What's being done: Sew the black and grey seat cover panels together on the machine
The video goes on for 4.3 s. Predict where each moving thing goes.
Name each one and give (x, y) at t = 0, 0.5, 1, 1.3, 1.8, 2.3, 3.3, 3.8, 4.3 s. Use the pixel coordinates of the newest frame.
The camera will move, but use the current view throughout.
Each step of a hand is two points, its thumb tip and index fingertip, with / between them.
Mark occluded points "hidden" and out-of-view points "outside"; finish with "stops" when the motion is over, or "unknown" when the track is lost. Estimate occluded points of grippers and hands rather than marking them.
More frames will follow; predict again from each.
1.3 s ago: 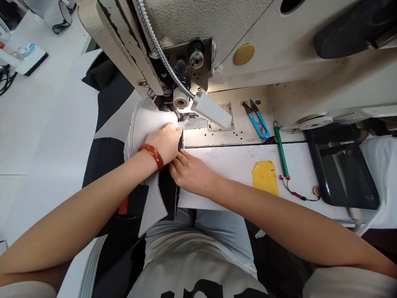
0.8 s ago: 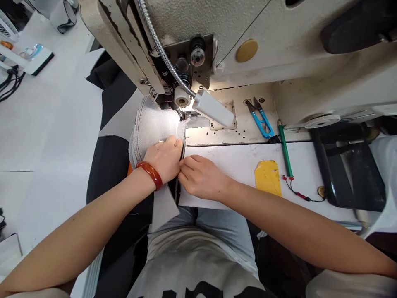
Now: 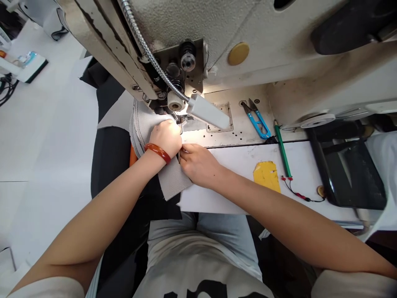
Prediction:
black and grey seat cover with orange stripe: (129, 147) (129, 141) (130, 139) (127, 129) (123, 133) (123, 125) (119, 102) (119, 106) (2, 254)
left hand: (177, 133)/(177, 134) (171, 141)/(176, 140) (175, 137)/(183, 136) (168, 144)/(185, 135) (171, 149)/(182, 147) (171, 143)/(181, 143) (170, 126)/(176, 127) (129, 130)/(139, 125) unknown

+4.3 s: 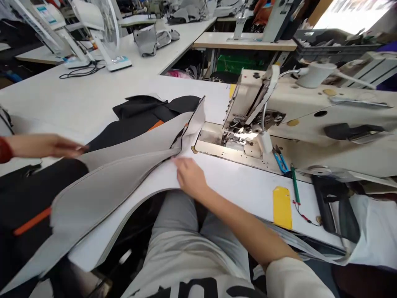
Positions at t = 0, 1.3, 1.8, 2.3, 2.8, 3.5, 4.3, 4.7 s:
black and grey seat cover with orange stripe: (105, 170) (139, 174) (142, 171) (132, 177) (100, 180) (151, 167) (159, 170) (177, 160)
long white fabric strip: (357, 248) (357, 248) (357, 248) (357, 248) (357, 248) (357, 248) (328, 260) (301, 256)
right hand: (174, 179)/(168, 170) (208, 152)/(209, 152) (211, 150)/(208, 152) (217, 147)/(203, 147) (183, 144)/(182, 149) (204, 180)/(199, 180) (273, 231)/(266, 222) (255, 239)/(249, 233)

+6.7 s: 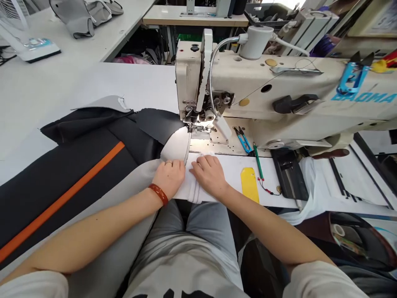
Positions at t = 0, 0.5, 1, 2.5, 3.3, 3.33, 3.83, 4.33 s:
black and grey seat cover with orange stripe: (105, 186) (111, 176) (112, 175) (113, 175) (108, 180) (107, 183) (111, 192) (112, 194)
long white fabric strip: (195, 180) (188, 173) (187, 172) (187, 172) (186, 178) (185, 180) (185, 185) (188, 187)
left hand: (177, 168)/(180, 163) (178, 156)/(180, 149) (178, 166)/(186, 156) (184, 162)/(185, 161) (186, 157)/(186, 154) (184, 159)/(185, 155) (179, 174)/(186, 159) (182, 174)/(186, 171)
right hand: (192, 167)/(191, 164) (191, 158)/(190, 147) (189, 160)/(189, 146) (193, 153)/(183, 150) (151, 245)/(151, 229) (145, 243)/(148, 231) (191, 176)/(197, 165) (189, 173)/(189, 153)

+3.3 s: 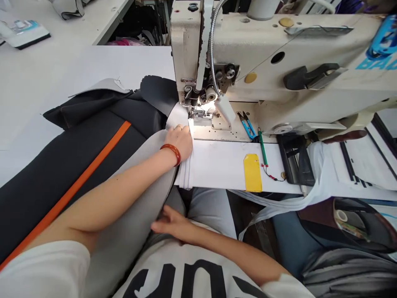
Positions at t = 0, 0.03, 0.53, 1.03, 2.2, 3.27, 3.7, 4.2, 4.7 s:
black and grey seat cover with orange stripe: (109, 170) (107, 173) (110, 183) (111, 185) (111, 172) (112, 170) (112, 169) (114, 166) (110, 170)
long white fabric strip: (186, 166) (185, 168) (185, 175) (187, 177) (182, 164) (178, 167) (180, 167) (182, 164) (184, 169)
blue thread snips: (246, 125) (246, 125) (246, 125) (246, 125) (223, 146) (194, 148) (196, 146) (217, 137) (242, 148)
left hand: (187, 145)/(186, 143) (185, 147)/(185, 143) (179, 162)/(187, 147) (182, 162)/(187, 159) (183, 144)/(184, 141) (181, 145)/(184, 143) (181, 144)/(185, 142) (181, 144)/(187, 135) (183, 152)/(187, 141)
right hand: (152, 230)/(153, 215) (146, 228)/(150, 217) (192, 164)/(197, 152) (189, 161)/(189, 141) (218, 146)/(212, 139) (182, 143)/(186, 146) (185, 134)/(188, 141) (205, 141)/(211, 140) (192, 149)/(190, 140)

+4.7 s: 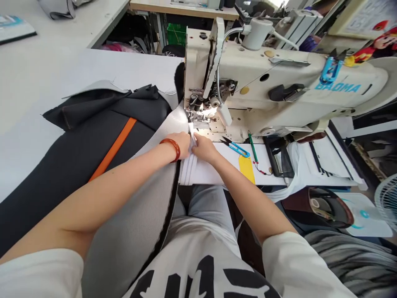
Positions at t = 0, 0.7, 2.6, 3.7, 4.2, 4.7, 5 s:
black and grey seat cover with orange stripe: (115, 170) (116, 182) (83, 167) (138, 157) (123, 158) (122, 156) (125, 168)
long white fabric strip: (189, 166) (195, 166) (198, 167) (198, 167) (198, 167) (195, 166) (193, 164)
right hand: (194, 148)/(190, 140) (192, 151)/(188, 137) (174, 134)/(173, 138) (180, 148)/(184, 151) (173, 145)/(176, 149) (178, 146)/(176, 136) (191, 142)/(195, 131)

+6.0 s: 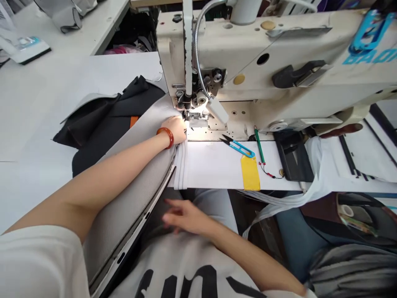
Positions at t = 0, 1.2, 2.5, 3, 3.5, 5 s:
black and grey seat cover with orange stripe: (127, 161) (128, 174) (133, 165) (127, 211) (130, 181) (140, 159)
long white fabric strip: (181, 166) (186, 171) (180, 170) (189, 178) (183, 171) (180, 150)
blue thread snips: (238, 147) (238, 147) (238, 147) (238, 147) (238, 147) (203, 141)
left hand: (181, 137)/(181, 136) (178, 147)/(185, 141) (184, 137)/(184, 136) (196, 148)/(198, 139) (180, 147)/(184, 141) (175, 136)/(174, 133)
right hand: (163, 211)/(158, 204) (188, 153)/(186, 142) (177, 192)/(176, 199) (127, 268)/(139, 241) unknown

